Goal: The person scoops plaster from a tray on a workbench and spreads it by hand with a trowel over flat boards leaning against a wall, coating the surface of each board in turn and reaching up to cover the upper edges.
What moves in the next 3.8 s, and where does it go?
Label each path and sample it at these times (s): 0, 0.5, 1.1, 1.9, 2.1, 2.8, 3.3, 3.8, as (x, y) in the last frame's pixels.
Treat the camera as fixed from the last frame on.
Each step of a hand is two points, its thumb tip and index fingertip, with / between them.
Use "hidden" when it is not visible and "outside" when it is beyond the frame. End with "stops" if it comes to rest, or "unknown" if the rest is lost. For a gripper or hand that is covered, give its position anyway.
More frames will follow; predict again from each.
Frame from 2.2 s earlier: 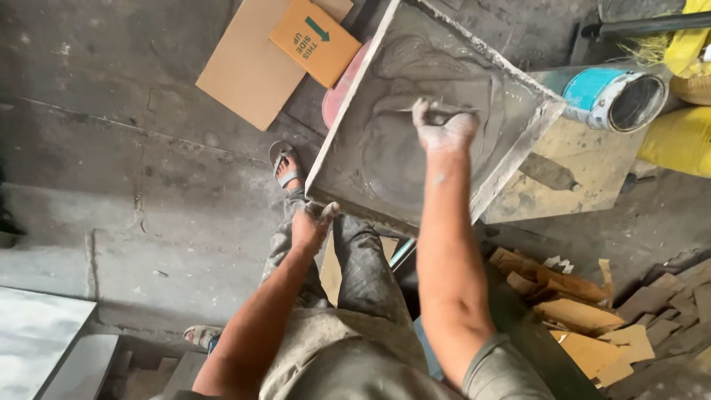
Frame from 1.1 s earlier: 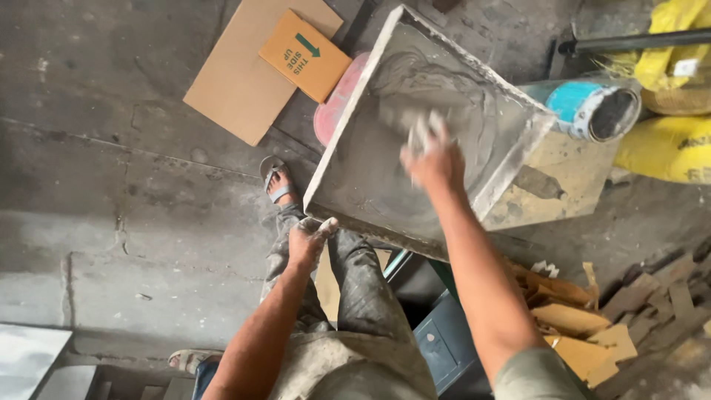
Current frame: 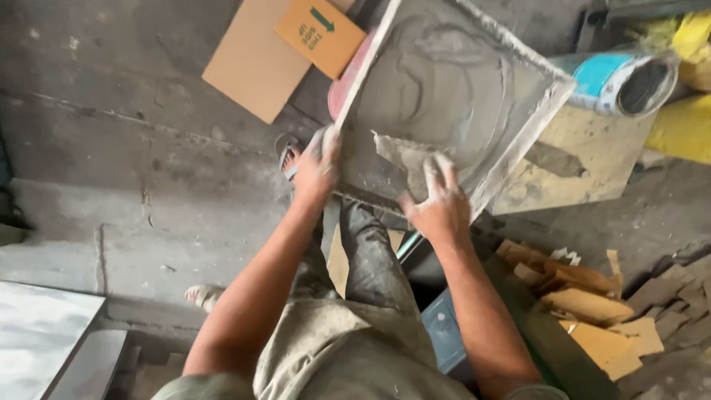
plaster-covered metal trowel: (411, 159) (447, 204) (404, 143) (532, 259) (547, 246) (170, 382) outside outside
left hand: (338, 140)/(337, 136) (418, 150)/(467, 173) (265, 126)/(325, 103) (617, 144)/(595, 154) (434, 142)/(532, 153) outside outside outside
right hand: (407, 196)/(428, 164) (442, 223)/(449, 215) (393, 164)/(405, 133) (546, 286)/(498, 228) (584, 268)/(519, 217) (205, 380)/(190, 373) outside outside

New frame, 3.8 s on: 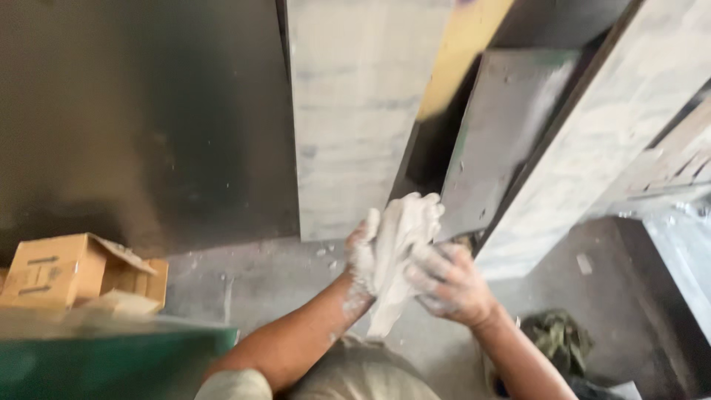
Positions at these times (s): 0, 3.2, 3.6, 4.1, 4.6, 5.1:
plaster-covered metal trowel: (400, 261) outside (326, 147) (431, 62) outside outside
left hand: (370, 210)/(421, 199) (189, 100)/(247, 106) (294, 113)/(325, 130) (267, 133)/(295, 154) (228, 180)/(263, 196) (185, 104)/(233, 108)
right hand: (418, 292)/(410, 273) outside (328, 161)/(325, 136) (460, 53)/(439, 55) outside (250, 14)/outside

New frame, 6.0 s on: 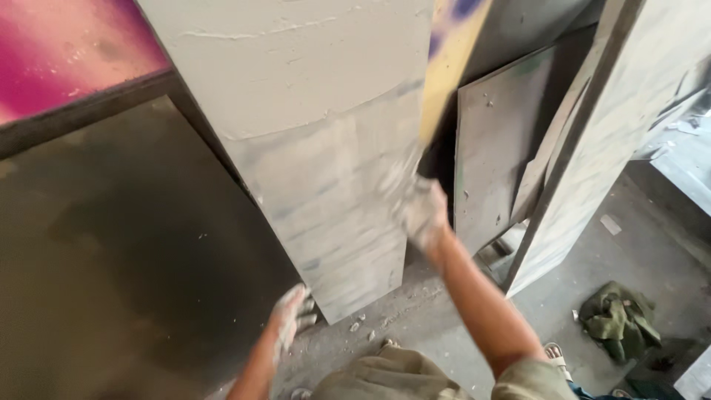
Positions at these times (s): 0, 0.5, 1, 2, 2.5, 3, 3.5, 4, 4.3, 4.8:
plaster-covered metal trowel: (404, 187) (300, 134) (203, 223) outside outside (415, 149) (393, 238) (425, 149) outside outside
left hand: (299, 287)/(301, 285) (280, 370)/(286, 350) (273, 342)/(280, 339) (344, 262)/(345, 247) (339, 268)/(339, 265) (344, 223)/(360, 214) (314, 164)/(357, 142) (297, 254)/(330, 237) (306, 244)/(337, 226) (283, 207)/(325, 191)
right hand: (419, 179)/(405, 180) (272, 156)/(316, 135) (214, 255)/(205, 214) (292, 29)/(241, 5) (440, 26)/outside (425, 176)/(417, 148) (416, 237)/(398, 235) (441, 163)/(425, 141) outside (467, 16)/outside

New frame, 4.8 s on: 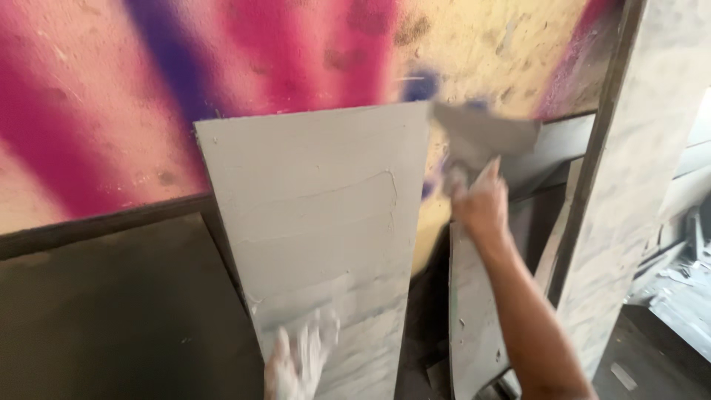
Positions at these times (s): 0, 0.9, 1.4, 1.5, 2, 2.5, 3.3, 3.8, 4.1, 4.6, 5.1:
plaster-covered metal trowel: (481, 136) (329, 142) (307, 345) (327, 386) (344, 396) (374, 370) (266, 302) (256, 395) (315, 394) outside (267, 140)
left hand: (277, 325)/(321, 312) outside/(232, 392) outside/(208, 399) outside/(220, 388) (320, 379)/(335, 377) outside/(266, 387) outside outside/(189, 399) (193, 396)/(228, 349) (166, 356)/(232, 311) outside/(259, 389)
right hand: (455, 182)/(500, 160) (303, 171)/(330, 151) (334, 371)/(327, 355) outside/(337, 398) outside/(347, 392) (390, 367)/(378, 370) (239, 291)/(290, 296) outside/(252, 390) outside/(301, 384) outside (258, 188)/(262, 146)

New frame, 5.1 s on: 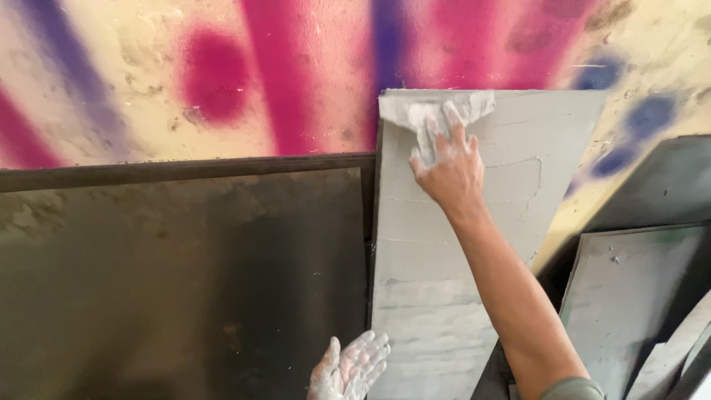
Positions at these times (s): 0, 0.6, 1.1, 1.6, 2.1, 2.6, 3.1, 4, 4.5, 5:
plaster-covered metal trowel: (435, 114) (419, 255) (422, 332) (440, 340) (367, 344) (361, 360) outside (504, 116) (478, 206) (453, 347)
left hand: (331, 338)/(373, 334) (333, 336)/(364, 341) (327, 368)/(349, 378) outside outside outside (423, 277)/(481, 298) (363, 335)/(408, 340) (364, 334)/(405, 346) (352, 380)/(385, 393)
right hand: (416, 157)/(430, 119) (405, 292)/(413, 260) (419, 358)/(429, 337) (421, 338)/(452, 339) (349, 335)/(380, 342) (343, 383)/(364, 359) outside (489, 156)/(505, 117) (470, 240)/(478, 205) (452, 383)/(458, 353)

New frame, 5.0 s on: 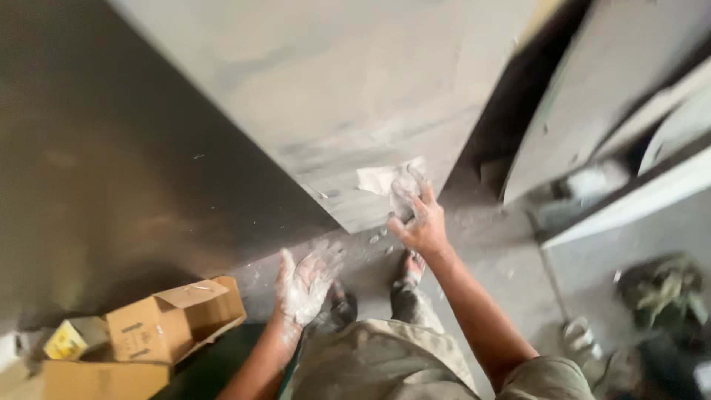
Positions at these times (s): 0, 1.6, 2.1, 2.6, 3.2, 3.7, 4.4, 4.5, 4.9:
plaster-covered metal trowel: (396, 182) (356, 269) outside (470, 82) (420, 197) (403, 202) (296, 160) (289, 161) (247, 182)
left hand: (284, 251)/(328, 243) (259, 220)/(315, 204) (279, 208)/(347, 188) (302, 221)/(356, 211) (329, 192)/(374, 177) (241, 222)/(274, 217) (201, 292)/(246, 282) (191, 298)/(236, 285) (211, 287)/(260, 271)
right hand: (397, 220)/(400, 190) (371, 291)/(360, 271) outside unknown

